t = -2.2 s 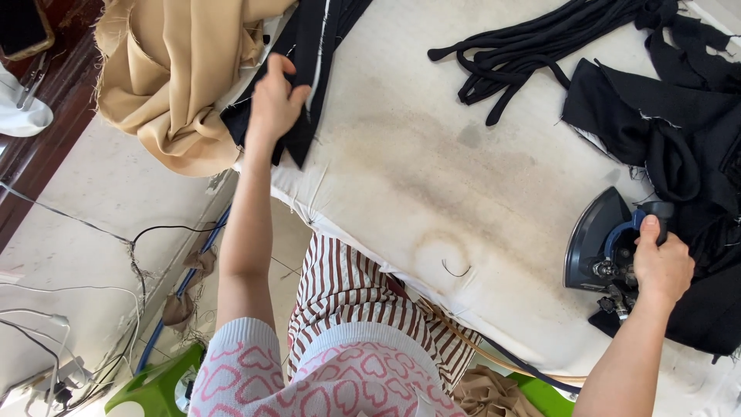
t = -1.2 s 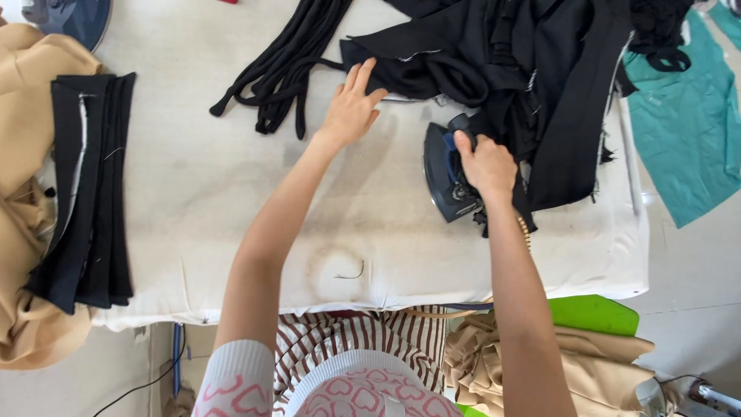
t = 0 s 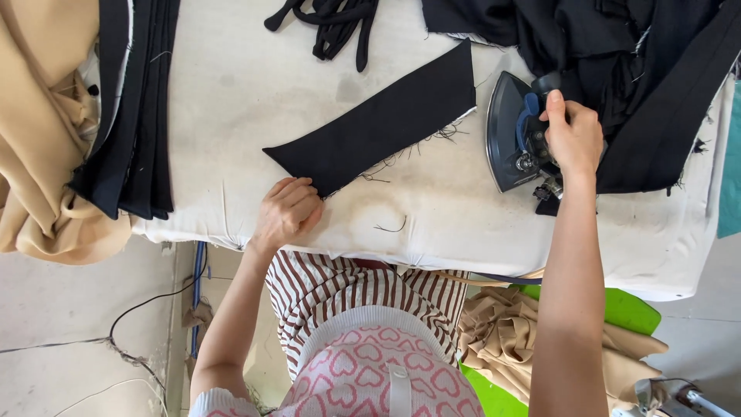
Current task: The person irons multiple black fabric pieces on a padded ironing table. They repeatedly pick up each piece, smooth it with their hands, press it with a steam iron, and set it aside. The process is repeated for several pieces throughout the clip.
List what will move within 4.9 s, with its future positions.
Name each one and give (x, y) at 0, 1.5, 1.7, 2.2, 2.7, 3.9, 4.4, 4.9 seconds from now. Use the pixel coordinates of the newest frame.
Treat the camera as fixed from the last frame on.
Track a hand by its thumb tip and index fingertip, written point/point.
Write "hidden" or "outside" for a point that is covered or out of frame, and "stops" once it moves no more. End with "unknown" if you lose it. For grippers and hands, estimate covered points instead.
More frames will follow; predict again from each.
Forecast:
dark steam iron with hose: (519, 132) (327, 162) (310, 171) (335, 166) (514, 134) (521, 138) stops
black fabric collar piece: (380, 125) (386, 111) (386, 111) (386, 111) (374, 124) (400, 130) (385, 165) (363, 237)
left hand: (322, 204)/(316, 204) (257, 232)/(260, 231) (245, 236)/(250, 238) (288, 217)/(288, 217) (310, 178)/(314, 174) (352, 219)/(358, 211) (365, 222)/(359, 205) (345, 232)/(365, 217)
right hand: (555, 92)/(542, 122) (298, 183)/(325, 159) (273, 188)/(304, 166) (310, 168)/(343, 160) (540, 94)/(555, 112) (403, 152)/(380, 167) (384, 180)/(377, 171) (394, 245)/(375, 243)

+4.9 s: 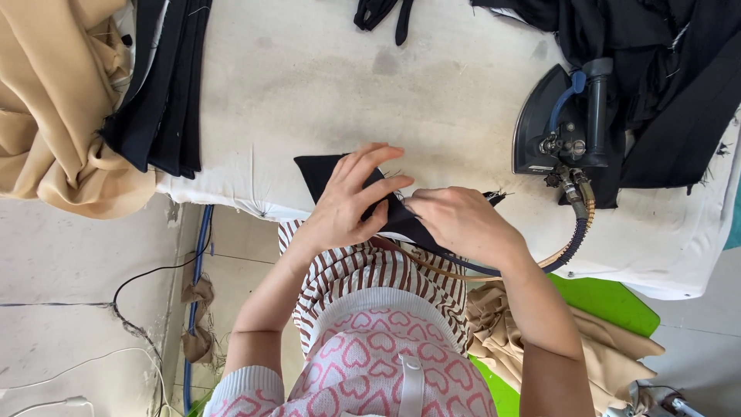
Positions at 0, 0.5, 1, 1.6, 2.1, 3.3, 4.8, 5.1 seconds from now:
black fabric collar piece: (396, 208) (425, 134) (394, 182) (387, 147) (385, 151) (410, 153) (397, 150) (390, 154)
left hand: (385, 199)/(409, 183) (405, 191)/(438, 174) (355, 200)/(386, 175) (303, 127)/(310, 118) (294, 142)/(303, 139) (411, 145)/(408, 144) (434, 161)/(448, 145) (444, 190)/(449, 156)
right hand: (429, 217)/(409, 215) (442, 163)/(433, 137) (438, 184)/(431, 158) (460, 145)/(456, 131) (459, 137)/(457, 140) (475, 159)/(474, 148) (480, 157)/(476, 151) (463, 176)/(467, 160)

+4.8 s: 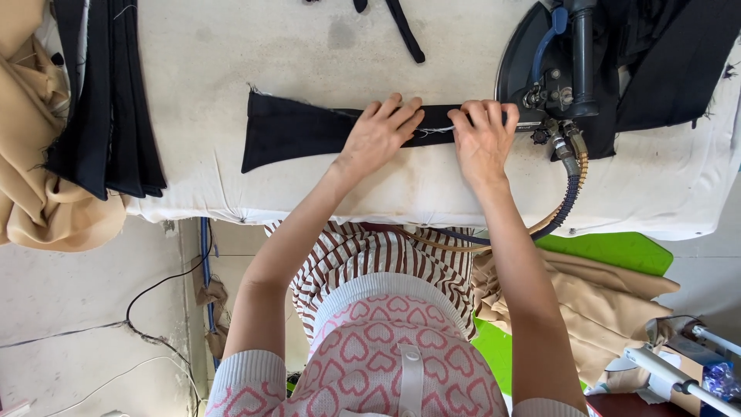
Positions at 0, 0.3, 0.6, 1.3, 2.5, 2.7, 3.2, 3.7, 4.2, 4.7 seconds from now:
dark steam iron with hose: (542, 70) (542, 70) (542, 70) (542, 70) (541, 66) (539, 68) (482, 116) stops
black fabric collar piece: (370, 126) (363, 132) (362, 133) (359, 134) (364, 131) (363, 130) (361, 128) (356, 125) (346, 128) (344, 127)
left hand: (410, 132)/(421, 114) (423, 163)/(424, 125) (428, 171)/(430, 126) (431, 173)/(432, 125) (441, 152)/(439, 116) (439, 151)/(439, 115) (417, 143)/(417, 119) (259, 116)/(274, 120) (252, 128)/(261, 127) (238, 135)/(259, 128)
right hand: (458, 120)/(453, 114) (442, 144)/(444, 126) (435, 147)/(447, 124) (442, 135)/(455, 108) (566, 35)/(605, 19) (564, 23)/(573, 37) (478, 97)/(513, 101) (482, 95)/(512, 97) (488, 98)/(519, 98) (487, 101)/(518, 99)

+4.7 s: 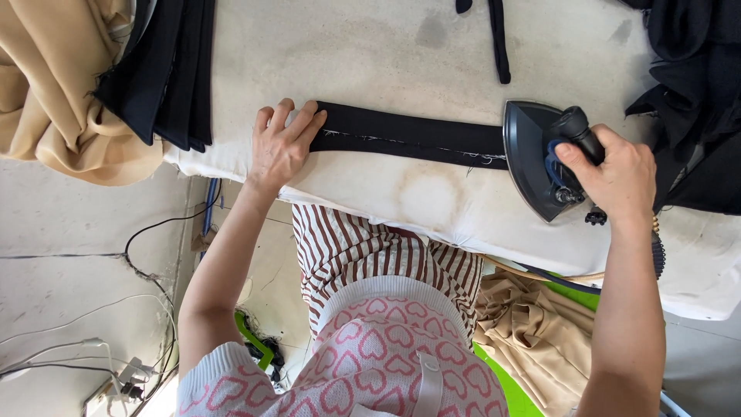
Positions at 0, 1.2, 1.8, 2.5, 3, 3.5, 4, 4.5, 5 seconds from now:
dark steam iron with hose: (546, 156) (351, 115) (344, 110) (342, 105) (357, 124) (509, 145) (614, 117) (610, 113) (607, 113)
black fabric collar piece: (411, 137) (418, 137) (418, 137) (418, 137) (418, 137) (418, 137) (439, 140) (416, 107) (108, 22)
left hand: (299, 116)/(321, 113) (224, 159)/(253, 152) (199, 179)/(209, 168) (207, 186)/(210, 177) (223, 193)/(231, 184) (257, 176)/(276, 166) (357, 115)/(346, 107) (411, 60)/(369, 74) (67, 2)/(44, 35)
right hand: (559, 147)/(589, 152) (325, 123)/(365, 107) (308, 116)/(355, 111) (301, 90)/(349, 94) (316, 131)/(354, 116) (516, 122)/(542, 141) (662, 65)/(646, 108) (667, 57)/(647, 94) (666, 58)/(646, 101)

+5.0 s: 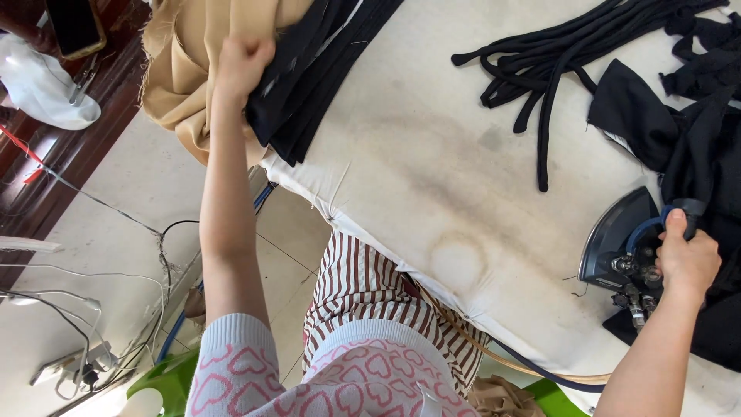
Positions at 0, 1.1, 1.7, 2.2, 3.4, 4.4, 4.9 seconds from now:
dark steam iron with hose: (625, 243) (625, 241) (638, 243) (641, 241) (629, 238) stops
black fabric collar piece: (289, 64) (329, 51) stops
black fabric collar piece: hidden hidden (700, 147) (731, 141) (581, 174) stops
left hand: (267, 46)/(246, 59) (403, 74)/(401, 34) (697, 139)/(719, 103) (685, 119)/(693, 112) (515, 113)/(530, 98) (580, 175)/(591, 147) (542, 67)/(540, 51)
right hand: (678, 211)/(659, 241) (675, 210)/(672, 229) (680, 211)/(666, 235) (677, 208)/(664, 233) (674, 210)/(673, 236) stops

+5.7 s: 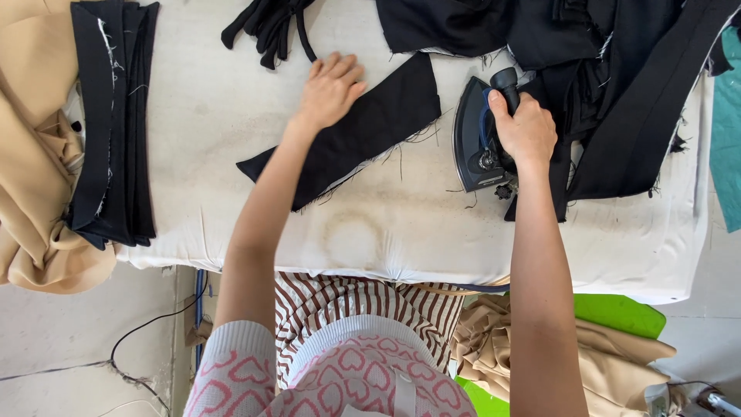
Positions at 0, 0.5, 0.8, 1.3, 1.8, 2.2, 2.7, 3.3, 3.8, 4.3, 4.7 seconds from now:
dark steam iron with hose: (484, 134) (481, 135) (458, 139) (414, 89) (377, 110) (328, 136) (270, 156) (249, 183) (269, 188) (335, 209) (374, 121)
black fabric collar piece: (353, 133) (353, 133) (353, 133) (353, 133) (295, 144) (290, 163) (301, 145) (301, 145) (301, 145) (301, 145) (302, 160)
left hand: (365, 84)/(358, 75) (325, 143)/(322, 107) (329, 218)/(333, 186) (270, 231)/(262, 200) (250, 189)/(240, 187) (239, 188)/(236, 184) (152, 202)/(157, 204) (124, 223)/(154, 214) (120, 228)/(151, 216) (174, 213)/(185, 214) (285, 231)/(286, 220)
right hand: (495, 92)/(510, 117) (496, 108)/(506, 126) (467, 120)/(483, 138) (399, 43)/(428, 63) (362, 98)/(399, 100) (316, 148)/(340, 133) (253, 168)/(279, 155) (221, 207)/(254, 190) (238, 207)/(272, 189) (333, 222)/(352, 200) (374, 106)/(401, 112)

